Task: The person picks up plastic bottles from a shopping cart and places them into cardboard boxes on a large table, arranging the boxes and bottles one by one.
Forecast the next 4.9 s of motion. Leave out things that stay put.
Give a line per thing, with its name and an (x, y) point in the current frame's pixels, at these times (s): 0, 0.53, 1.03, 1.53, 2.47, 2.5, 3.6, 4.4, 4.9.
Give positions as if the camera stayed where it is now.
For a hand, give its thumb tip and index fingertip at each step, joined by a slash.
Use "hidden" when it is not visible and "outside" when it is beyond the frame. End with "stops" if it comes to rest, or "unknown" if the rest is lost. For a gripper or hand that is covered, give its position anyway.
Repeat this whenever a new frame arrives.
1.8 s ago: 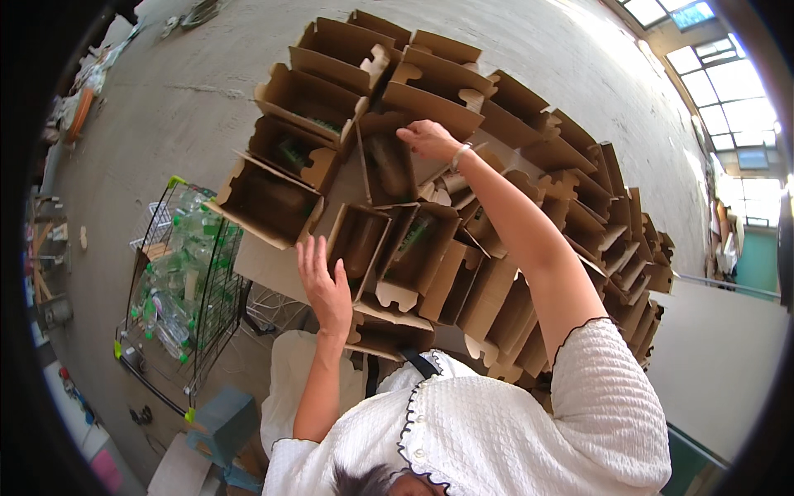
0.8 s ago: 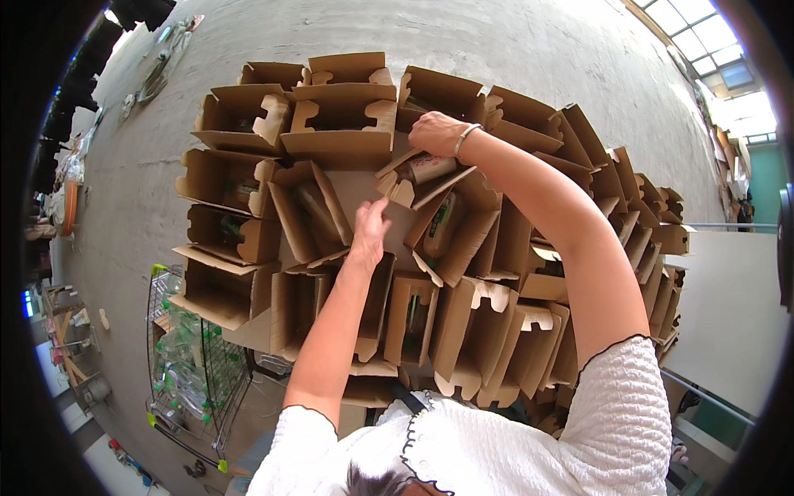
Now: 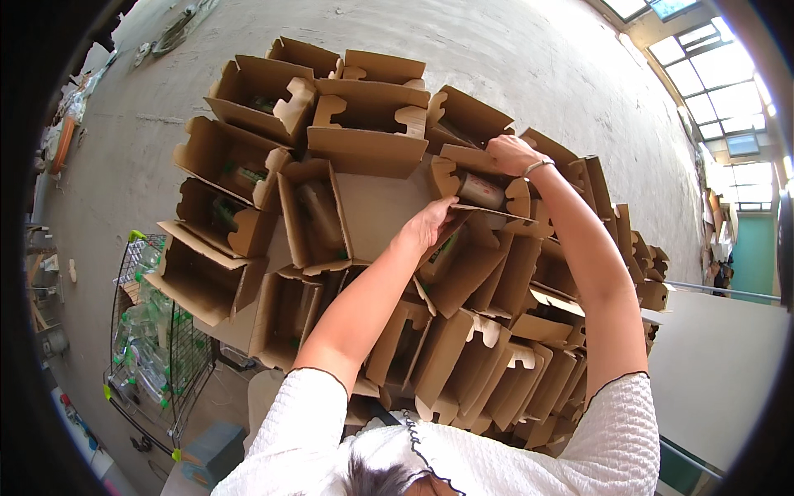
open cardboard box with red-label bottle: (479, 188) (457, 164) stops
open cardboard box with bottle: (463, 262) (463, 262) (449, 263) (450, 218) stops
open cardboard box with bottle: (314, 215) (314, 215) (314, 215) (314, 215) (336, 198) (336, 195) (333, 180) stops
left hand: (458, 201)/(463, 205) (406, 175)/(414, 174) (414, 265)/(411, 256) (417, 193)/(418, 174) (329, 226)/(331, 220) (331, 226)/(333, 222) (333, 201)/(335, 198) (331, 202)/(330, 201) (332, 244)/(316, 223)
right hand: (495, 162)/(493, 160) (477, 143)/(478, 126) (450, 227)/(445, 221) (483, 213)/(481, 211) (386, 221)/(403, 192) (379, 214)/(395, 186) (462, 98)/(477, 81) (383, 101)/(381, 98) (444, 126)/(455, 110)

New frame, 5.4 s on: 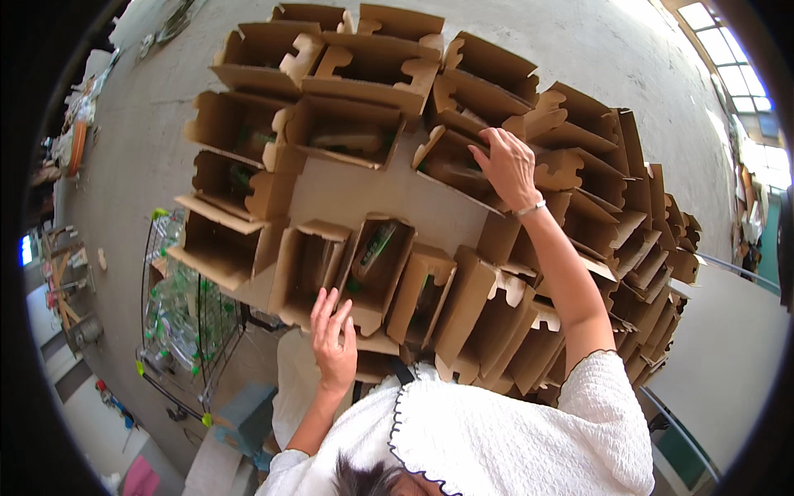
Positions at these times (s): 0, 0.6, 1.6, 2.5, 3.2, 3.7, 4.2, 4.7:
open cardboard box with green-label bottle: (376, 267) (376, 267) (391, 249) (332, 180) stops
narrow open cardboard box: (421, 295) (421, 295) (421, 295) (421, 295) (425, 278) (454, 188) (443, 208) (443, 208)
open cardboard box with bottle: (309, 270) (309, 270) (303, 273) (292, 294) (295, 282) (296, 283) (300, 287) (342, 278)
left hand: (348, 320)/(349, 303) (298, 327)/(287, 314) (300, 306)/(291, 292) (294, 314)/(294, 307) (288, 305)/(291, 302) (291, 305)/(294, 302) (295, 312)/(297, 306) (300, 281)/(290, 250)
right hand: (477, 152)/(491, 141) (453, 152)/(454, 142) (437, 191)/(427, 178) (379, 182)/(387, 181) (439, 239)/(437, 228) (492, 205)/(489, 204) (327, 264)/(338, 223) (407, 252)/(403, 240)

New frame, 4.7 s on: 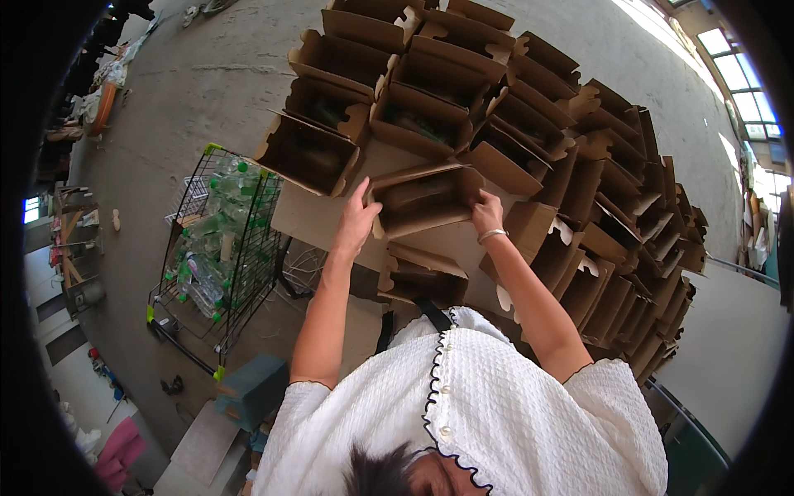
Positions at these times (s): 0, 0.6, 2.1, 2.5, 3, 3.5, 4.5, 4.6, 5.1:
open cardboard box with bottle: (527, 124) (527, 124) (527, 124) (526, 126) (505, 127) (521, 119) stops
open cardboard box with bottle: (426, 200) (409, 160) (401, 162) stops
open cardboard box with bottle: (423, 277) (423, 277) (492, 195) (497, 197) (484, 202) (484, 198) (490, 191) stops
open cardboard box with pale tabs: (536, 252) (536, 252) (536, 252) (536, 252) (536, 252) (536, 252) (560, 287) (582, 284) (390, 298)
left hand: (376, 206)/(367, 180) (380, 211)/(375, 196) (460, 212)/(434, 187) (484, 208)/(478, 209) (462, 220)/(458, 215) (461, 211)/(461, 212) (526, 286)/(523, 260) (517, 289)/(522, 265) (325, 317)/(316, 304)
right hand: (470, 199)/(466, 188) (440, 184)/(437, 184) (519, 198)/(536, 185) (545, 160)/(553, 158) (528, 150)/(530, 143) (595, 196)/(590, 188) (565, 333)/(566, 324) (580, 346)/(586, 330) (469, 286)/(463, 270)

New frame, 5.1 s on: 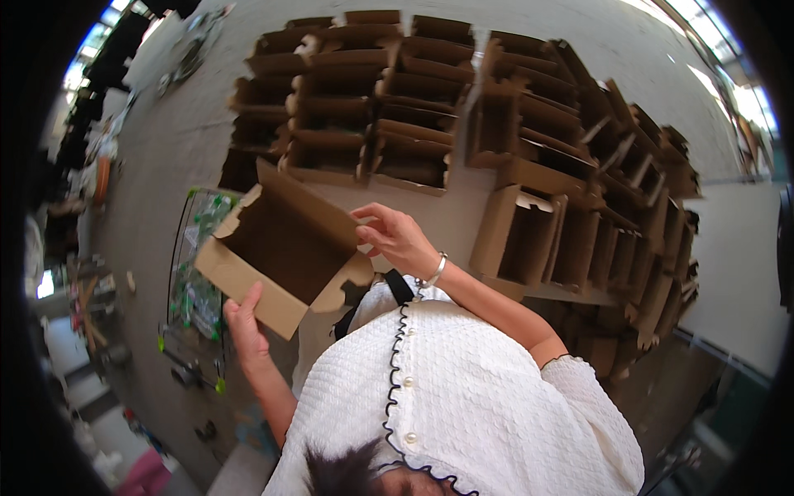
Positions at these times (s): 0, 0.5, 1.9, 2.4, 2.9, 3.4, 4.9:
open cardboard box with pale tabs: (285, 250) (311, 277) (301, 241) (295, 242) (303, 236) (315, 238) (309, 233)
open brown cardboard box: (493, 125) (493, 125) (493, 125) (492, 132) (445, 237) (418, 234) (418, 233)
left hand: (257, 286)/(253, 279) (319, 316)/(321, 311) (307, 277)/(306, 267) (294, 270)/(295, 265) (300, 262)/(299, 258) (319, 261)/(319, 255) (249, 299)/(243, 300)
right hand: (360, 233)/(357, 222) (386, 251)/(387, 225) (490, 165)/(498, 178) (479, 173)/(477, 167) (478, 277)/(480, 265) (462, 244)/(470, 241) (442, 328)/(456, 322)

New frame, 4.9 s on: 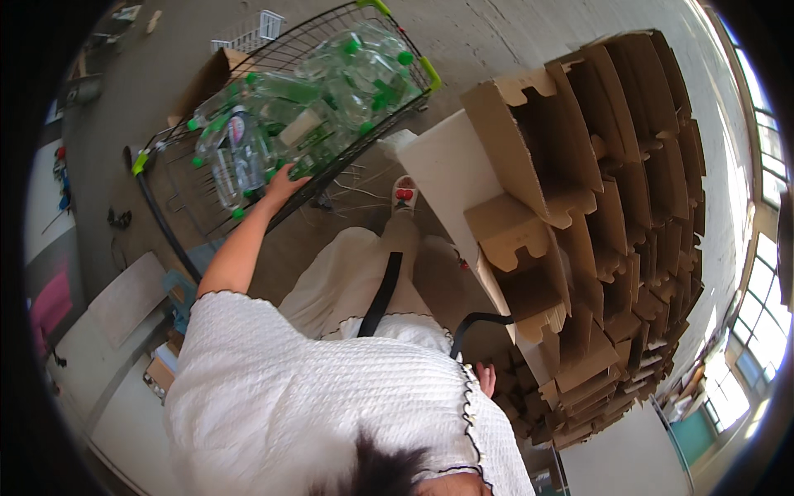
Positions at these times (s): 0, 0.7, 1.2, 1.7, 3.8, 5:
open cardboard box with pale tabs: (524, 270) (524, 270) (524, 270) (524, 270) (507, 299) (513, 328)
clear plastic bottle with green cap: hidden hidden (285, 112) (275, 131) (504, 229) hidden
left hand: (309, 176)/(293, 163) (284, 170)/(276, 165) (297, 150)/(278, 135) (291, 144)/(256, 131) (481, 246)/(492, 232) (489, 282)/(519, 227)
right hand: (485, 370)/(488, 365) (461, 326)/(463, 320) (469, 306)/(471, 301) (461, 310)/(467, 306) (503, 248)/(523, 236) (514, 323)/(526, 316)

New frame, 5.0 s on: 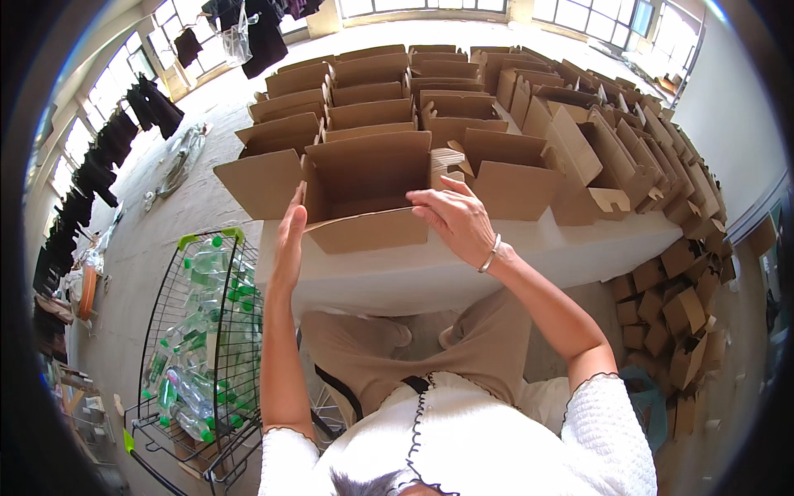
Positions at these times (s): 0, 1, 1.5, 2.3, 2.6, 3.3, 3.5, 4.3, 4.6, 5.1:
open cardboard box with pale tabs: (368, 190) (366, 190) (369, 191) (480, 159) (479, 154) (470, 167) stops
open brown cardboard box: (509, 172) (509, 172) (527, 200) (561, 243) (534, 236) (346, 228) (355, 230) (351, 228) stops
clear plastic bottle with green cap: hidden hidden hidden hidden hidden hidden hidden (214, 277) (204, 283) (179, 289)
left hand: (299, 207)/(300, 186) (328, 195)/(303, 180) (314, 206)/(326, 203) (449, 162)/(429, 162) (428, 192)/(412, 184) (244, 331)/(248, 318) (193, 343)/(190, 337) (225, 278)/(219, 289) (218, 299)/(221, 284) (191, 286)/(171, 287)
right hand: (417, 211)/(414, 197) (490, 177)/(503, 143) (524, 215)/(529, 207) (559, 256)/(562, 244) (554, 266)/(549, 254) (366, 248)/(346, 246) (381, 241)/(361, 238) (385, 244)/(357, 238) (376, 244)/(354, 241) (365, 251)/(350, 246)

